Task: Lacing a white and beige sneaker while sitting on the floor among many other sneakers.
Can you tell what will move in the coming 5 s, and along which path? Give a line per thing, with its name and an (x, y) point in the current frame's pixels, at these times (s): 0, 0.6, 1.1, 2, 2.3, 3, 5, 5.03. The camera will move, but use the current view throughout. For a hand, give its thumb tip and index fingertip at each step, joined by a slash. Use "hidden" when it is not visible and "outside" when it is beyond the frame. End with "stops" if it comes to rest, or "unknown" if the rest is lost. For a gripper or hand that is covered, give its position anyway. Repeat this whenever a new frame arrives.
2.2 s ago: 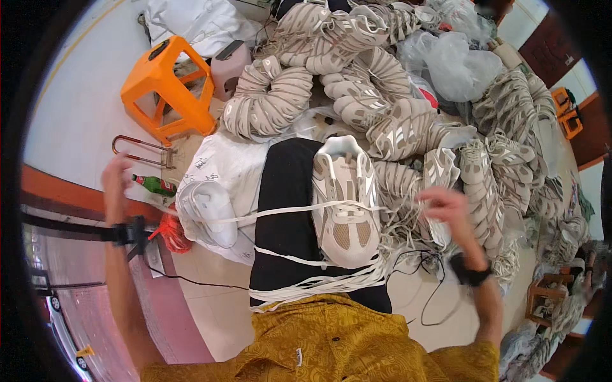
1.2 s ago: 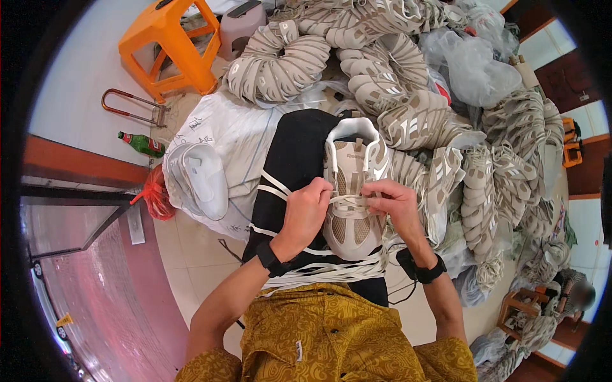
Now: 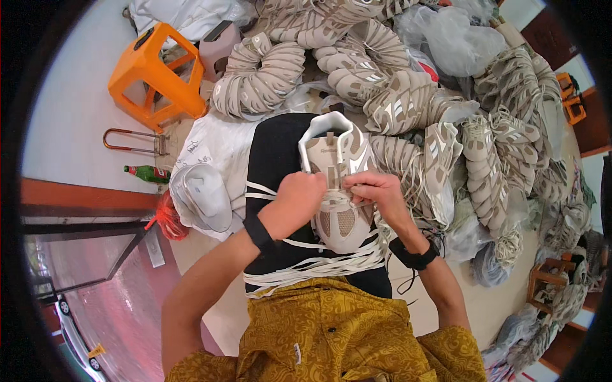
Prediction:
flat white shoelace: (335, 197) (337, 193) (332, 198) (342, 197) (344, 194) (347, 196) (343, 184) (342, 182)
left hand: (316, 190)/(314, 185) (319, 190)/(317, 195) (315, 192)/(309, 193) (339, 183)/(338, 188) (339, 181)/(339, 183) (342, 182)/(342, 183) (325, 192)/(323, 186) (325, 190)/(323, 185)
right hand: (358, 187)/(349, 183) (363, 183)/(357, 177) (351, 194)/(347, 191) (354, 191)/(359, 191) (355, 190)/(360, 191) (358, 187)/(355, 167) (368, 189)/(368, 181) (369, 186)/(368, 177)

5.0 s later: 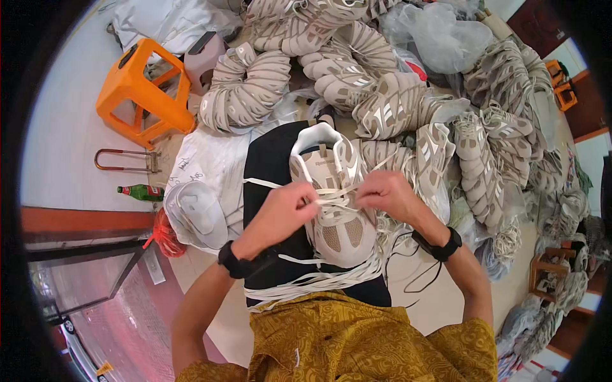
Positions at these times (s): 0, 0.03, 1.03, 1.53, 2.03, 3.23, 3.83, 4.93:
left hand: (317, 208)/(314, 203) (317, 206)/(314, 202) (303, 187)/(303, 180) (285, 188)/(281, 186) (233, 181)/(235, 180) (79, 208)/(76, 201) (88, 203)/(91, 198) (88, 224)/(87, 218)
right hand: (360, 202)/(360, 194) (360, 199)/(360, 190) (368, 172)/(359, 166) (362, 193)/(362, 184) (372, 197)/(369, 184) (503, 166)/(497, 151) (375, 175)/(374, 173) (464, 95)/(463, 111)

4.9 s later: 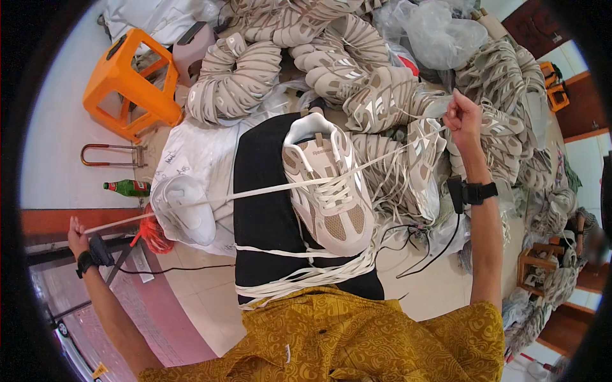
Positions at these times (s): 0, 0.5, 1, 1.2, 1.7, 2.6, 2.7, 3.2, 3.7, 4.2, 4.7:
white and beige sneaker: (329, 186) (329, 186) (329, 186) (329, 186) (324, 187) stops
flat white shoelace: (331, 186) (325, 188) (326, 189) (319, 191) (321, 192) (319, 196) (320, 196) (323, 198) (317, 200) (325, 200) (329, 198)
left hand: (75, 223)/(73, 216) (78, 222)/(76, 215) (272, 175)/(272, 171) (296, 184)/(295, 181) (303, 191)/(303, 186) (300, 190)/(298, 194) (301, 190)/(298, 194) (308, 187)/(308, 184) (296, 194)/(294, 192) (316, 181)/(315, 174) (323, 180)/(326, 181)
right hand: (460, 92)/(458, 107) (541, 119)/(538, 109) (464, 140)/(460, 133) (346, 191)/(341, 186) (337, 204)/(334, 195) (338, 194)/(336, 187) (339, 192)/(337, 185) (342, 184)/(341, 176) (339, 186)/(338, 179) (340, 184)/(340, 179) (345, 181)/(344, 177)

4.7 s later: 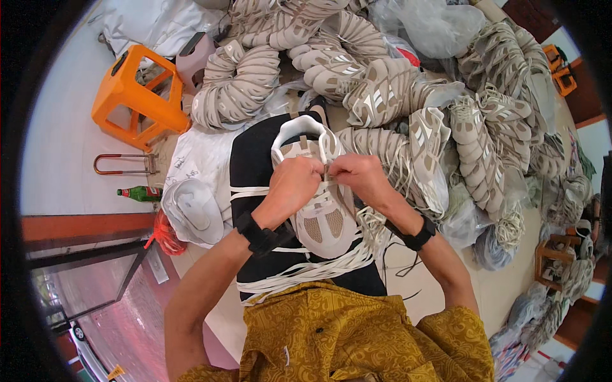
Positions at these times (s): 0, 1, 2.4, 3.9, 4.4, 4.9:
flat white shoelace: (321, 193) (309, 186) (322, 178) (313, 179) (309, 178) (277, 204)
left hand: (315, 176)/(319, 176) (280, 166)/(292, 169) (293, 191)/(299, 174) (194, 165)/(192, 169) (183, 119)/(193, 107) (261, 66)/(304, 61)
right hand: (336, 176)/(335, 172) (310, 196)/(305, 187) (527, 67)/(524, 76) (520, 86)/(520, 94) (547, 34)/(541, 39) unknown

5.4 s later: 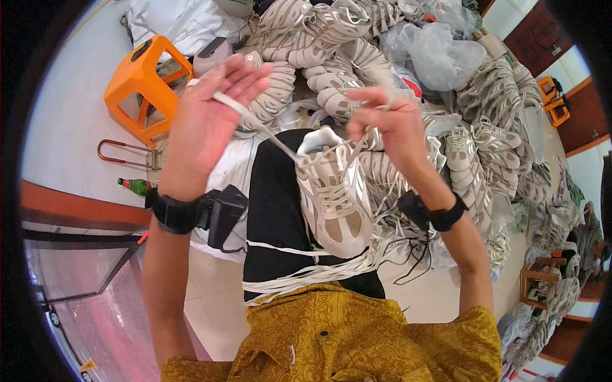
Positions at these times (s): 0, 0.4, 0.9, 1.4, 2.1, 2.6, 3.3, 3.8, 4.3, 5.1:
left hand: (216, 66)/(243, 61) (118, 129)/(126, 124) (100, 170)/(105, 171) (273, 201)/(280, 210) (251, 182)/(269, 194) (242, 153)/(252, 156) (114, 183)/(119, 178) (94, 204)/(94, 200) (264, 159)/(273, 150) (318, 182)/(323, 176)
right hand: (361, 115)/(347, 101) (472, 107)/(461, 110) (581, 159)/(581, 146) (478, 198)/(474, 167) (542, 144)/(536, 136) (557, 155)/(552, 145) unknown

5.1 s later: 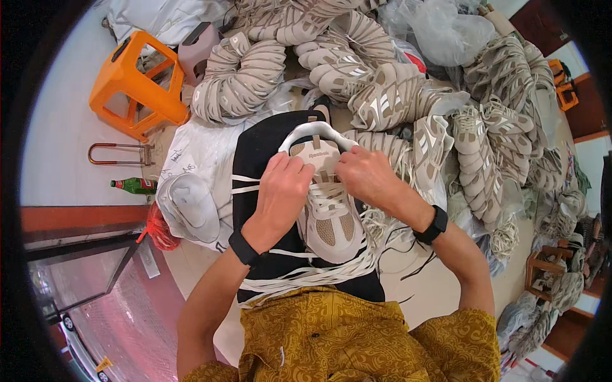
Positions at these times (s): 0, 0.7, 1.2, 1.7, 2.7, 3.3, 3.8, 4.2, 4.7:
left hand: (305, 176)/(310, 170) (302, 176)/(304, 174) (302, 176)/(302, 175) (299, 179)/(300, 176) (299, 180)/(301, 178) (305, 181)/(308, 176) (305, 181)/(310, 168) (312, 185)/(315, 169) (313, 202)/(317, 186)
right hand: (344, 174)/(346, 173) (336, 172)/(340, 169) (333, 176)/(334, 173) (328, 177)/(327, 175) (325, 176)/(322, 172) (327, 178)/(322, 171) (327, 178)/(323, 173) (331, 175)/(329, 164) (312, 180)/(310, 168)

